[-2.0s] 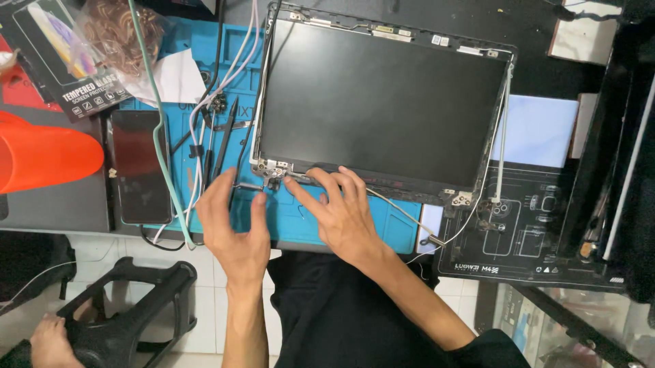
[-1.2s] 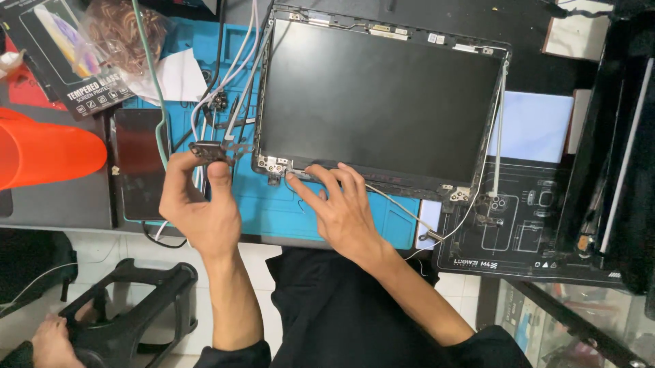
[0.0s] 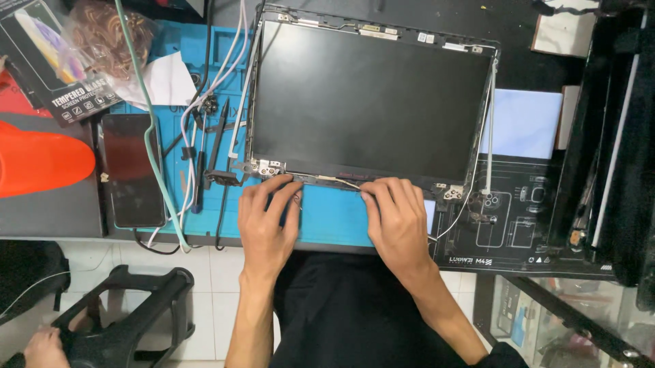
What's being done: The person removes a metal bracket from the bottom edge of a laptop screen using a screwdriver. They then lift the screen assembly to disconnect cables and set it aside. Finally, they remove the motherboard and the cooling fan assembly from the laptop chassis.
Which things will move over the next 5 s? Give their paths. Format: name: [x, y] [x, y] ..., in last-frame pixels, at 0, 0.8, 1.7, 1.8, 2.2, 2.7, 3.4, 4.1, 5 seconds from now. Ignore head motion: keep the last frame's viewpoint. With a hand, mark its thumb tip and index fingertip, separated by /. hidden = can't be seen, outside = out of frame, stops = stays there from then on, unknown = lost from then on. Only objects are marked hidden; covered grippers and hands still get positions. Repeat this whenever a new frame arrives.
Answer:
thin gray display cable: [360, 187] [377, 197] [371, 194] [372, 194] [372, 194] [374, 194] [372, 193] [366, 188] [364, 189]
left hand: [295, 197]/[297, 183] [286, 194]/[282, 185] [298, 199]/[294, 188] [299, 198]/[293, 189] [299, 192]/[292, 187] [285, 194]/[279, 192] [292, 188]/[286, 186] [275, 193]/[270, 189] [275, 193]/[269, 191]
right hand: [365, 195]/[366, 187] [309, 185]/[306, 175] [302, 183]/[301, 174] [303, 184]/[301, 174] [303, 184]/[300, 173] [302, 185]/[293, 171] [299, 187]/[292, 166] [292, 177]/[289, 152] [292, 186]/[264, 142]

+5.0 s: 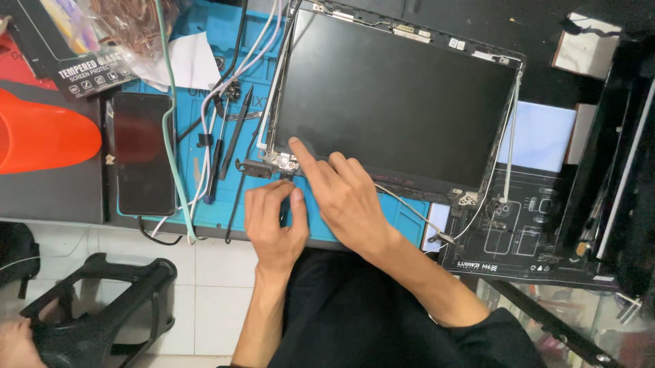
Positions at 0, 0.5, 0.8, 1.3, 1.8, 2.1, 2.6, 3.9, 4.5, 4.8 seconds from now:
right hand: [316, 184]/[297, 137] [315, 176]/[308, 133] [317, 174]/[316, 136] [317, 176]/[313, 138] [318, 167]/[311, 135] [313, 174]/[306, 144] [314, 176]/[306, 136] [315, 162]/[311, 143] [303, 166]/[307, 163] [327, 170]/[330, 168]

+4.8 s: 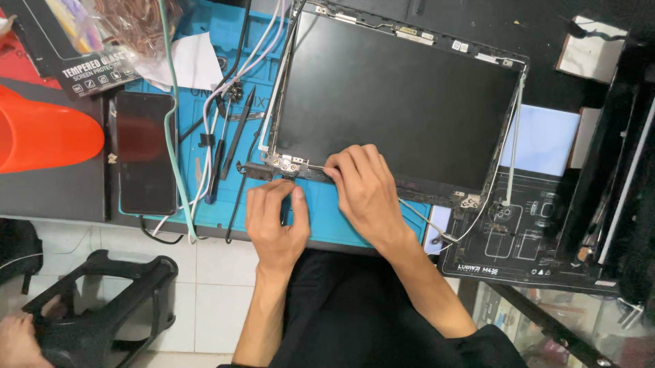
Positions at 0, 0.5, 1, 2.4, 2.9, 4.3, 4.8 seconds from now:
laptop screen assembly: [395, 105] [395, 105] [395, 105] [395, 105] [395, 105] [400, 120] [399, 125]
metal hinge bracket with long arm: [268, 163] [268, 163] [268, 163] [268, 163] [267, 163] [280, 181] [278, 184]
thin gray display cable: [399, 200] [396, 200] [399, 200] [398, 197] [393, 195] [412, 212] [412, 212]
left hand: [297, 189]/[292, 186] [310, 189]/[305, 166] [308, 190]/[304, 170] [285, 186]/[284, 180] [284, 185]/[276, 181] [291, 186]/[276, 162] [298, 190]/[283, 169]
right hand: [329, 168]/[332, 167] [325, 170]/[331, 169] [328, 169]/[332, 168] [312, 176]/[315, 173] [310, 173]/[312, 170] [493, 139]/[527, 114] [502, 190]/[543, 164]

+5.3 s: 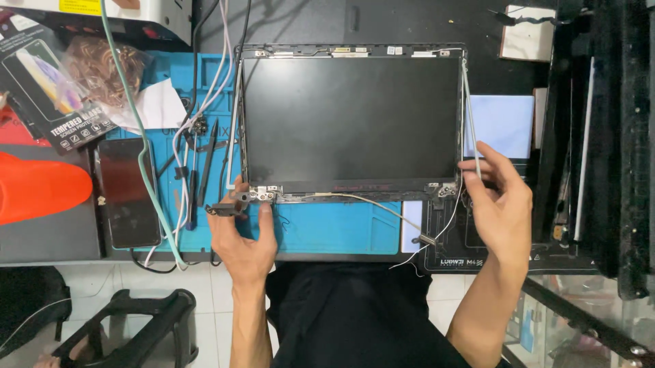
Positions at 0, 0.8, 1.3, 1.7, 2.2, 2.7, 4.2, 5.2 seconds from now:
left hand: [265, 205]/[244, 187] [336, 188]/[329, 151] [300, 76]/[304, 45] [300, 72]/[306, 49] [317, 104]/[310, 61] [277, 212]/[269, 193] [282, 227]/[268, 213] [252, 217]/[249, 224]
right hand: [469, 175]/[478, 146] [374, 128]/[381, 95] [338, 68]/[333, 34] [337, 70]/[325, 39] [343, 69]/[321, 40] [334, 66]/[311, 42] [282, 210]/[278, 191] [281, 203]/[283, 196]

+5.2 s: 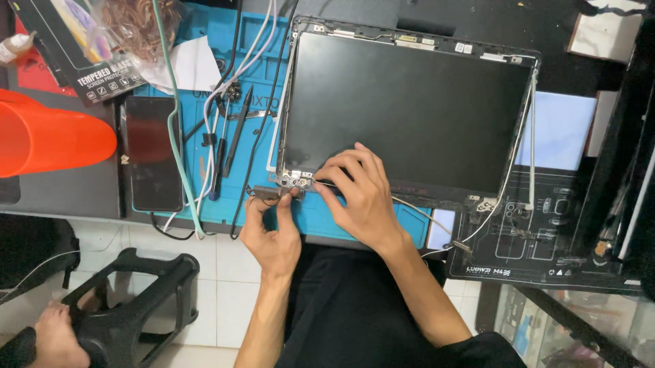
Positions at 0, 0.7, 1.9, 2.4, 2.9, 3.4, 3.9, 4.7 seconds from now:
left hand: [285, 195]/[281, 201] [298, 201]/[296, 201] [277, 195]/[273, 196] [282, 197]/[277, 191] [295, 192]/[285, 182] [291, 189]/[289, 179] [284, 191]/[285, 179] [269, 182]/[272, 168]
right hand: [318, 185]/[322, 178] [328, 196]/[315, 188] [316, 181]/[308, 177] [308, 180]/[308, 177] [308, 179]/[310, 175] [313, 177]/[309, 168] [309, 185]/[311, 174] [305, 173]/[310, 167]

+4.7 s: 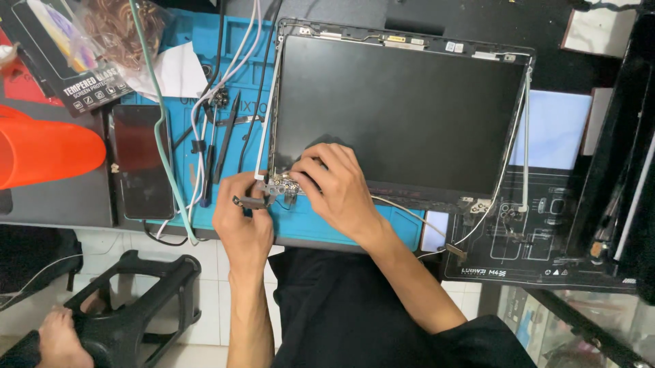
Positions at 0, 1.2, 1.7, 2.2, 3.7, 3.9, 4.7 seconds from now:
left hand: [258, 187]/[261, 173] [276, 171]/[267, 163] [301, 204]/[292, 185] [289, 199]/[282, 192] [288, 195]/[278, 188] stops
right hand: [294, 177]/[298, 171] [307, 191]/[289, 174] [314, 201]/[298, 171] [314, 193]/[319, 188] [302, 188]/[303, 186] [302, 190]/[302, 188] [293, 185]/[293, 181]

